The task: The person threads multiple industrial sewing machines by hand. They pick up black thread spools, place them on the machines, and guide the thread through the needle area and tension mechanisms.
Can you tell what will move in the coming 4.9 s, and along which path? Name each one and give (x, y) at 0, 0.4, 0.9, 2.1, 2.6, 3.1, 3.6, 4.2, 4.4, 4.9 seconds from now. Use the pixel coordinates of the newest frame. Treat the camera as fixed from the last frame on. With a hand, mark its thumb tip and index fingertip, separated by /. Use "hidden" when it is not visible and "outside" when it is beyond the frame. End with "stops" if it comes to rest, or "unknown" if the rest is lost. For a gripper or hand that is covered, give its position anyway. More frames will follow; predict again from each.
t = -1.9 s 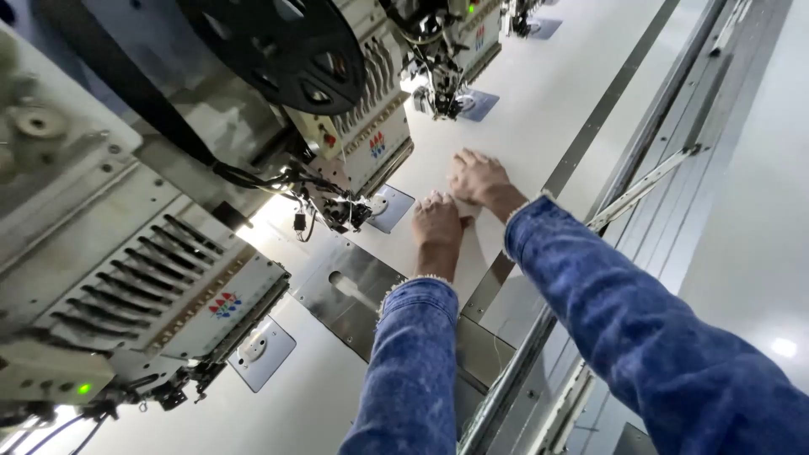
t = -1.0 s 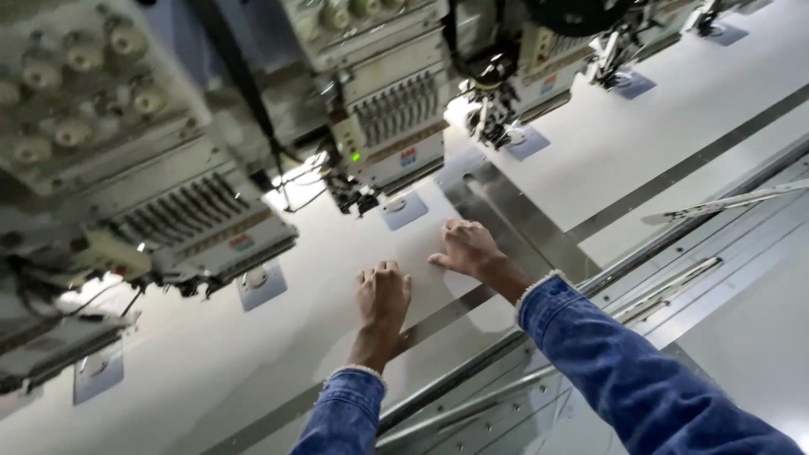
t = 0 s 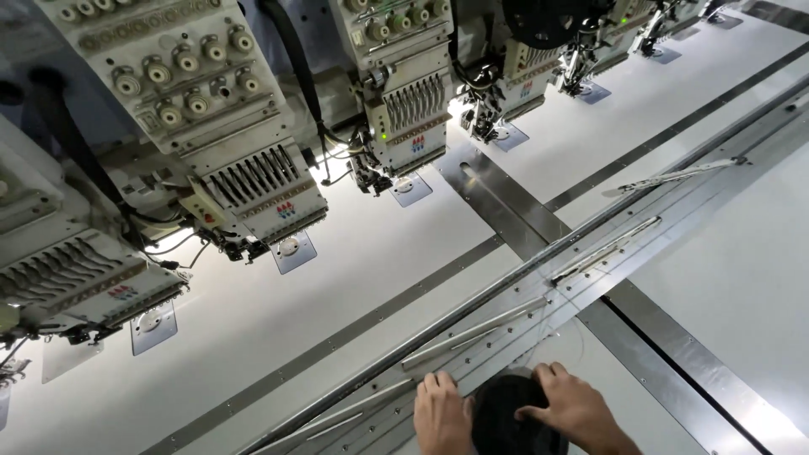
black spoked thread reel: (516, 415) (513, 424) (506, 386) (497, 406) outside (503, 454) outside (497, 448) (482, 422) (511, 403)
thin pale thread strand: hidden hidden hidden (417, 379) (453, 421) outside outside outside outside hidden
left hand: (469, 402)/(452, 389) (493, 394)/(482, 385) (491, 360)/(486, 371) (406, 378)/(419, 362) (450, 426)/(468, 426) outside/(481, 445) (351, 448)/(409, 437) (462, 446)/(462, 451) (425, 439)/(452, 424) outside/(354, 430)
right hand: (511, 415)/(534, 382) (509, 408)/(527, 389) (504, 359)/(512, 344) (518, 420)/(518, 396) outside outside/(536, 428) outside/(544, 423) outside/(529, 389) outside/(506, 442) (542, 429)/(546, 422)

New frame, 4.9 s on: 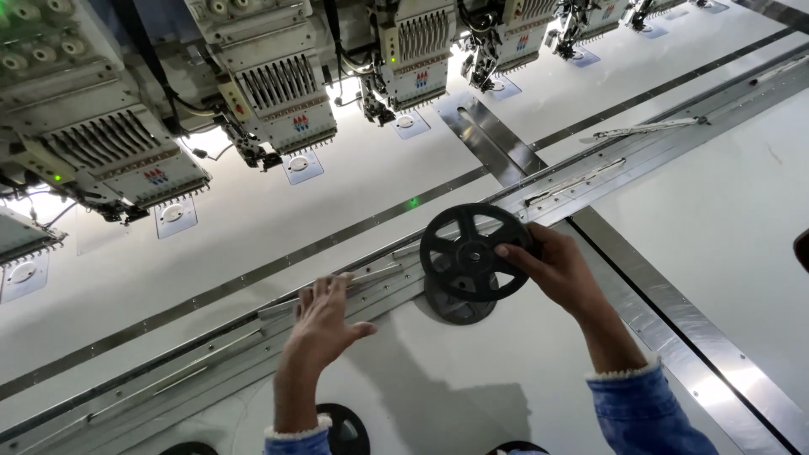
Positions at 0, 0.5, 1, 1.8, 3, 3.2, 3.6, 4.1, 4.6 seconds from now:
black spoked thread reel: (475, 252) (440, 264) (451, 281) (425, 253) (356, 5) outside outside (374, 1) outside
left hand: (370, 329)/(350, 276) (408, 242)/(415, 235) (449, 272)/(454, 251) (403, 246)/(378, 226) (363, 11)/(367, 16) outside outside (377, 4)/outside outside
right hand: (494, 249)/(498, 251) (464, 269)/(455, 265) (473, 277)/(469, 275) (472, 264)/(466, 260) (378, 10)/outside (374, 7)/outside (375, 1)/outside (424, 12)/outside (403, 29)/(406, 18)

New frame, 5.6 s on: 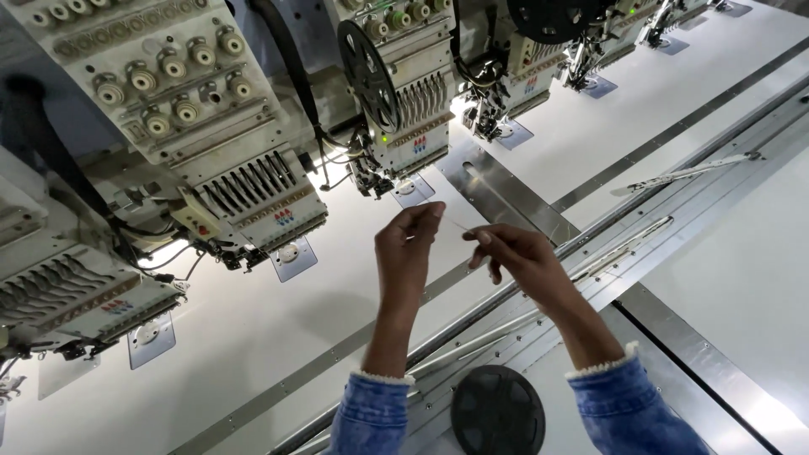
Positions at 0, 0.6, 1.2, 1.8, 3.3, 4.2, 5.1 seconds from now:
thin pale thread strand: (453, 224) (456, 230) (449, 253) (373, 215) (376, 201) stops
left hand: (440, 211)/(441, 207) (437, 212)/(439, 208) (441, 248)/(441, 248) (364, 212)/(365, 214) (367, 201)/(372, 203) stops
right hand: (481, 235)/(464, 236) (481, 251)/(475, 237) (458, 254)/(456, 258) (375, 210)/(376, 213) (384, 198)/(382, 200) stops

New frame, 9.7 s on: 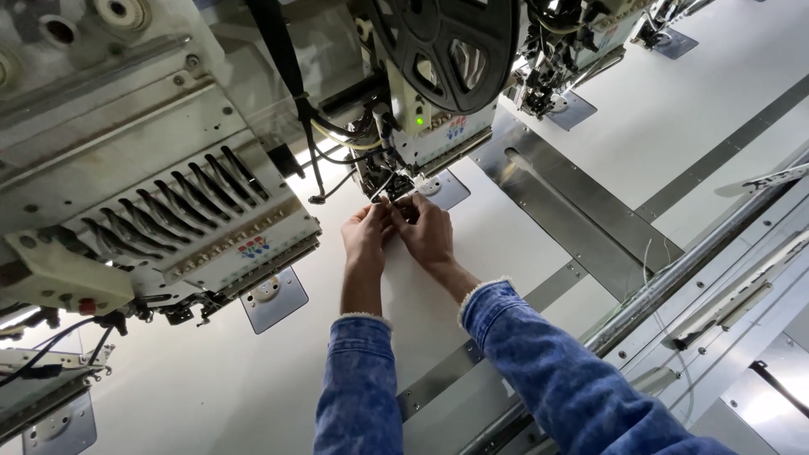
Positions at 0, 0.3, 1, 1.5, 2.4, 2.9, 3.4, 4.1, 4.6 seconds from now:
black spoked thread reel: hidden hidden hidden hidden hidden hidden outside outside (539, 454)
left hand: (385, 198)/(387, 204) (386, 200)/(390, 203) (385, 200)/(387, 205) (387, 197)/(388, 202) (386, 210)/(391, 208) (371, 170)/(366, 171) (391, 246)/(387, 264) outside outside
right hand: (388, 204)/(395, 203) (404, 199)/(406, 194) (401, 205)/(393, 190) (404, 205)/(398, 189) (420, 208)/(416, 182) (414, 215)/(402, 190) (412, 222)/(409, 196) outside outside

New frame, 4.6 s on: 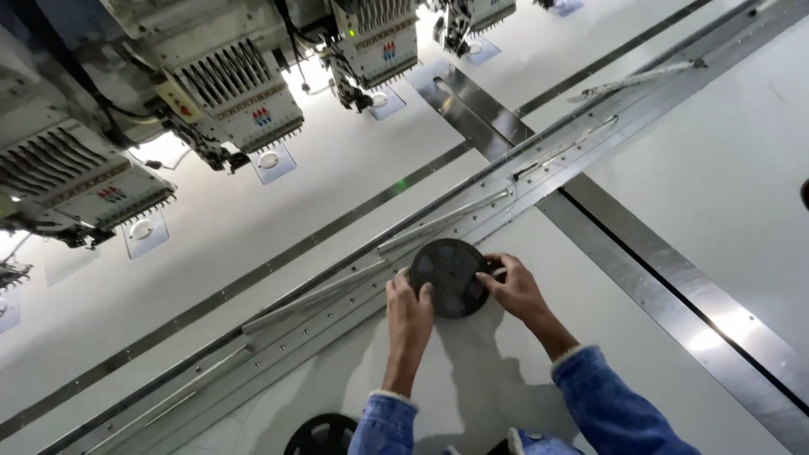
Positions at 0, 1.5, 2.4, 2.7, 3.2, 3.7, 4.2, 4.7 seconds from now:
black spoked thread reel: (450, 278) (286, 318) (261, 327) (254, 282) (136, 145) (112, 73) (127, 59) (140, 54)
left hand: (425, 283)/(407, 270) (166, 367)/(184, 345) (162, 362)/(164, 323) (136, 287)/(141, 266) (69, 150)/(86, 140) (27, 89)/(53, 68) (75, 71)/(52, 54) (101, 59)/(88, 56)
right hand: (475, 274)/(484, 258) (268, 364)/(276, 349) (205, 355)/(208, 337) (213, 302)/(218, 289) (150, 111)/(138, 91) (96, 60)/(82, 57) (172, 116)/(133, 75) (161, 113)/(147, 95)

